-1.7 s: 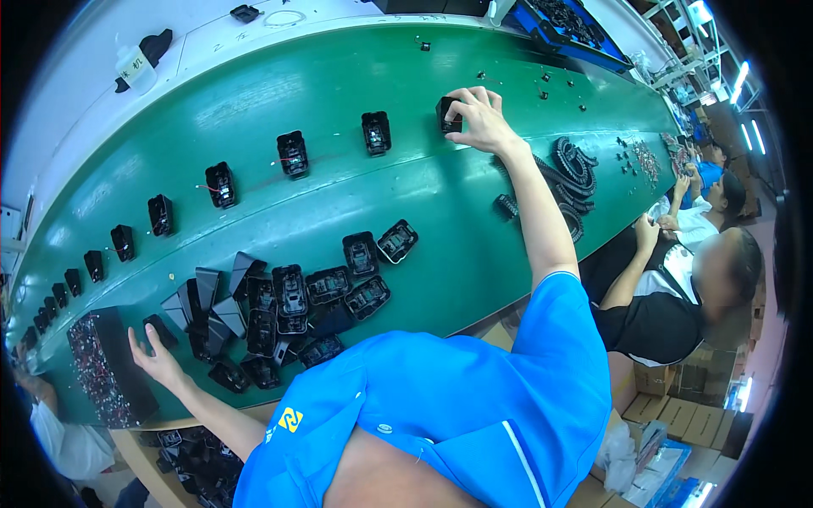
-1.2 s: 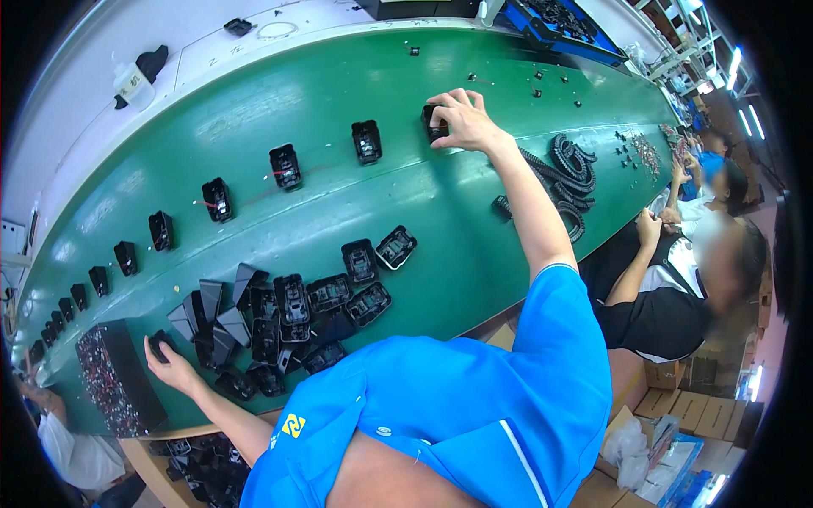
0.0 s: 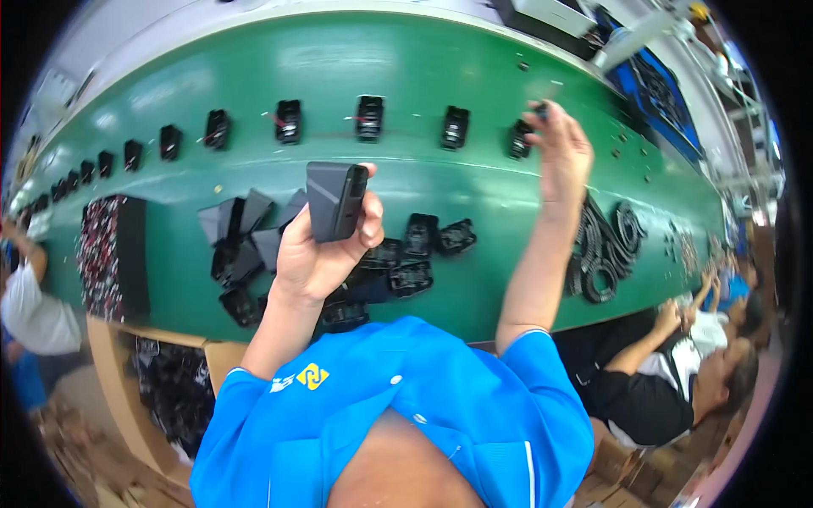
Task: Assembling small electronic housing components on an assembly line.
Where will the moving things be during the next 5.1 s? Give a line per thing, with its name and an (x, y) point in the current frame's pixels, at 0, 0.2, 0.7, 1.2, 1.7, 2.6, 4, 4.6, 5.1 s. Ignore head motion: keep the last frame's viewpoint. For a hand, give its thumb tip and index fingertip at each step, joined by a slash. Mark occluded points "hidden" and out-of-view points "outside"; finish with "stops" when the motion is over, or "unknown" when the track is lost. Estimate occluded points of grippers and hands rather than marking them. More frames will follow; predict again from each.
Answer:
black plastic housing: (335, 201) (372, 199) (366, 185) (368, 180) (379, 178) (377, 167) (561, 155) stops
black plastic housing: (212, 222) (212, 222) (212, 222) (212, 222) (212, 222) (212, 222) (228, 211) (236, 201) (251, 196)
small black component with red wire: (540, 110) (515, 126) (456, 154) (395, 183) (380, 192) hidden hidden hidden hidden
small black component with red wire: (522, 65) (522, 65) (522, 65) (522, 65) (522, 65) (522, 65) (522, 65) (524, 50) (559, 139)
left hand: (322, 196)/(373, 166) (360, 194)/(405, 170) (353, 176)/(387, 153) (343, 167)/(364, 137) (354, 160)/(370, 127) (369, 188)/(356, 147) (226, 211)/(220, 196) (246, 204)/(224, 195) (196, 198)/(264, 140)
right hand: (554, 111)/(546, 103) (532, 121)/(519, 113) (462, 163)/(465, 146) (409, 205)/(411, 191) (393, 202)/(395, 194) (381, 212)/(391, 194) (547, 81)/(557, 78) (532, 47)/(532, 41) (565, 143)/(571, 144)

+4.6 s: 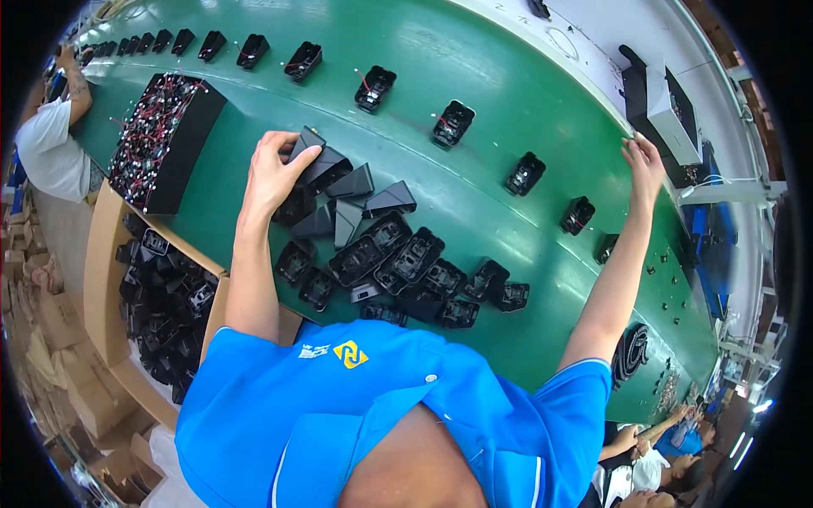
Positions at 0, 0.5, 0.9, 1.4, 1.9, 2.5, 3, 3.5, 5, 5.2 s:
black plastic housing: (305, 147) (354, 159) (484, 215) (496, 207) (517, 208) (517, 204) (630, 250) (627, 269) (637, 271) (637, 271)
small black component with red wire: (628, 144) (635, 252) (513, 249) (499, 227) hidden hidden hidden hidden hidden hidden
small black component with red wire: hidden hidden hidden hidden hidden hidden (671, 266) (671, 266) (581, 256) (473, 265)
left hand: (312, 154)/(293, 134) (290, 134)/(382, 111) (455, 176)/(502, 166) (475, 186)/(495, 161) (523, 231)/(523, 177) (512, 233)/(514, 181) (335, 161)/(341, 131) (296, 194)/(300, 179) (463, 169)/(517, 153) (492, 200)/(541, 168)
right hand: (633, 141)/(634, 136) (632, 253)/(636, 256) (507, 267)/(524, 262) (493, 236)/(501, 234) (506, 235)/(514, 228) (498, 243)/(512, 231) (618, 264)/(630, 259) (621, 284)/(628, 278) (578, 270)/(593, 270) (487, 291)/(501, 286)

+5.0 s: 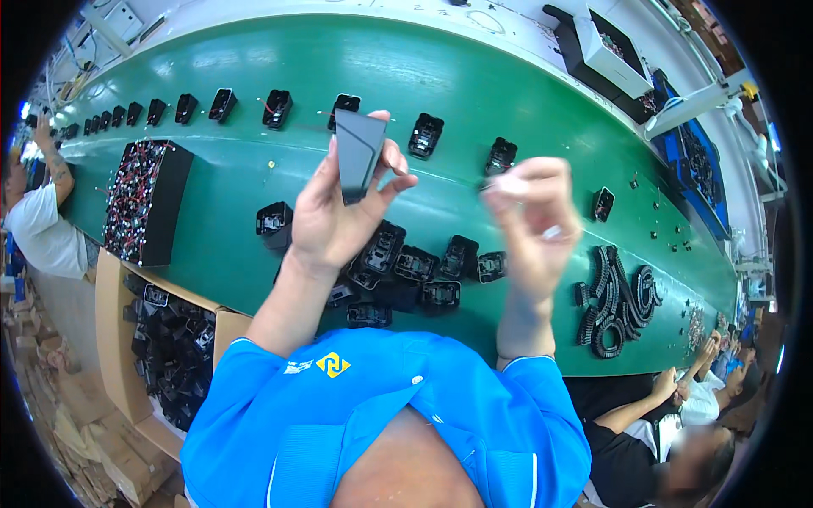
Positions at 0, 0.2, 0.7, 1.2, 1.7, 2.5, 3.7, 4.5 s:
black plastic housing: (358, 152) (372, 162) (389, 162) (413, 174) (428, 159) (435, 155) (619, 217) (619, 217)
black plastic housing: (273, 218) (273, 218) (273, 218) (273, 218) (273, 218) (273, 218) (273, 218) (263, 187)
small black component with red wire: (489, 187) (382, 231) (411, 224) (416, 189) hidden hidden hidden hidden
left hand: (330, 144)/(382, 113) (358, 160)/(408, 117) (371, 159)/(405, 127) (387, 147)/(419, 119) (425, 163)/(425, 127) (426, 189)/(421, 147) (266, 211)/(267, 198) (256, 190)/(263, 156)
right hand: (482, 199)/(495, 191) (393, 249)/(398, 237) (412, 230)/(413, 226) (429, 199)/(429, 196) (429, 194)/(433, 185) (430, 189)/(453, 184) (638, 232)/(644, 215) (655, 199)/(654, 187)

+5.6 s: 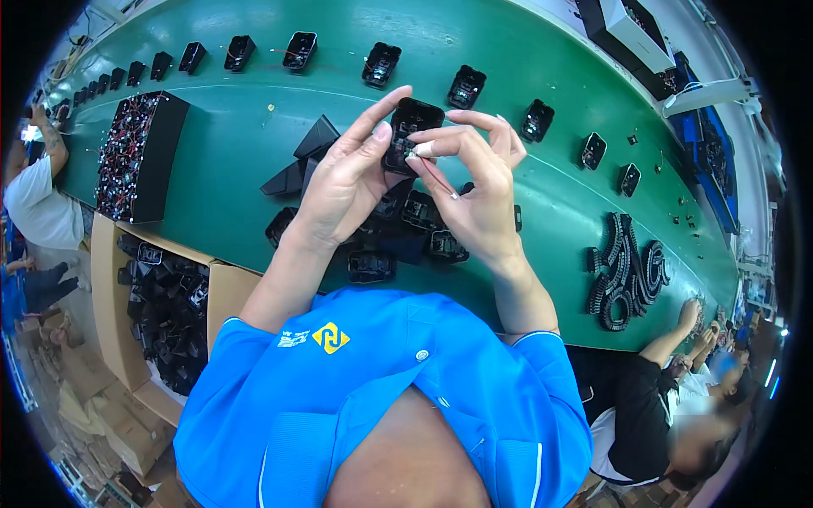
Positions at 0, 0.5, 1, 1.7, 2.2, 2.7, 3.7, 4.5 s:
black plastic housing: (412, 135) (417, 119) (461, 125) (488, 107) (654, 195) (646, 198) stops
black plastic housing: (283, 183) (283, 183) (283, 183) (283, 183) (283, 183) (278, 175) (348, 107) (433, 120)
small black component with red wire: (631, 140) (631, 140) (631, 140) (631, 140) (631, 140) (631, 140) (627, 101) (440, 146)
left hand: (387, 127)/(407, 98) (429, 145)/(408, 89) (460, 156)/(452, 94) (432, 142)/(421, 85) (247, 191)/(235, 170) (277, 176)/(273, 159) (332, 110)/(354, 94) (413, 115)/(430, 86)
right hand: (417, 165)/(418, 155) (428, 149)/(431, 149) (448, 143)/(457, 134) (461, 133)/(484, 121) (651, 208)/(655, 200) (645, 211)/(650, 201) (628, 104)/(625, 102) (444, 169)/(447, 159)

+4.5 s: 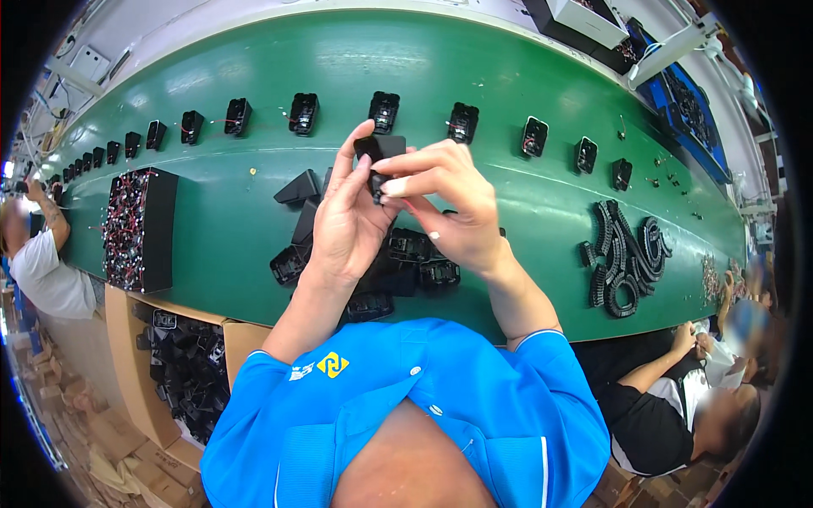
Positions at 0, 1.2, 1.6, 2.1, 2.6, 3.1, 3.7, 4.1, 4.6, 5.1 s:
black plastic housing: (380, 159) (454, 156) (415, 148) (654, 188) (648, 189) (641, 192) stops
small black component with red wire: (621, 133) (621, 133) (621, 133) (621, 133) (621, 133) (621, 133) (582, 90) (546, 59) (185, 265) hidden
left hand: (357, 160)/(370, 127) (443, 194)/(424, 135) (416, 177)/(392, 134) (237, 207)/(234, 196) (245, 214)/(244, 203) (240, 219)/(239, 209) (268, 208)/(266, 204) (247, 203)/(251, 192) (167, 234)/(175, 219) (190, 259)/(186, 257)
right hand: (393, 206)/(390, 197) (431, 178)/(438, 164) (414, 180)/(429, 163) (651, 193)/(650, 186) (645, 200)/(647, 193) (652, 173)/(653, 174) (608, 118)/(608, 118) (541, 65)/(543, 61) (243, 226)/(201, 220) (430, 182)/(406, 119)

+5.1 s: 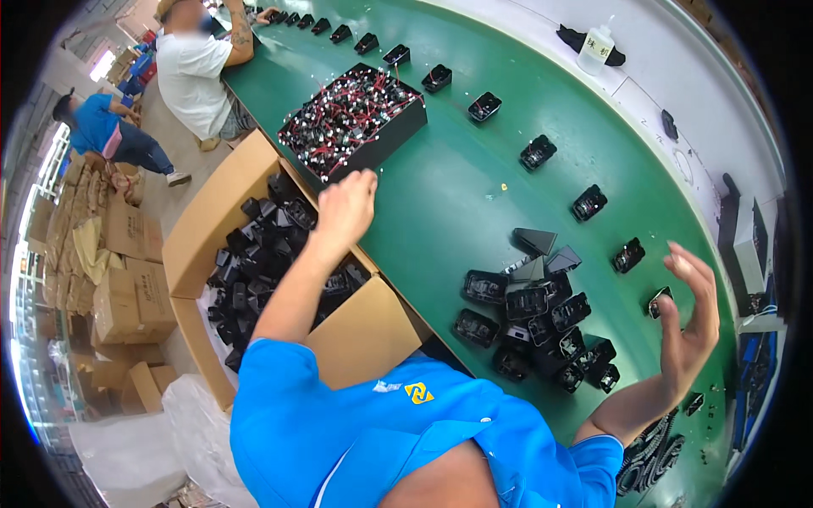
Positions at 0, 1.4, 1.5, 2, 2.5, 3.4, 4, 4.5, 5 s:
left hand: (370, 185)/(366, 180) (353, 89)/(361, 79) (351, 90)/(360, 78) (365, 85)/(356, 76) (380, 82)/(366, 73) (664, 214)/(687, 170) unknown
right hand: (652, 306)/(670, 262) (732, 380)/(739, 356) stops

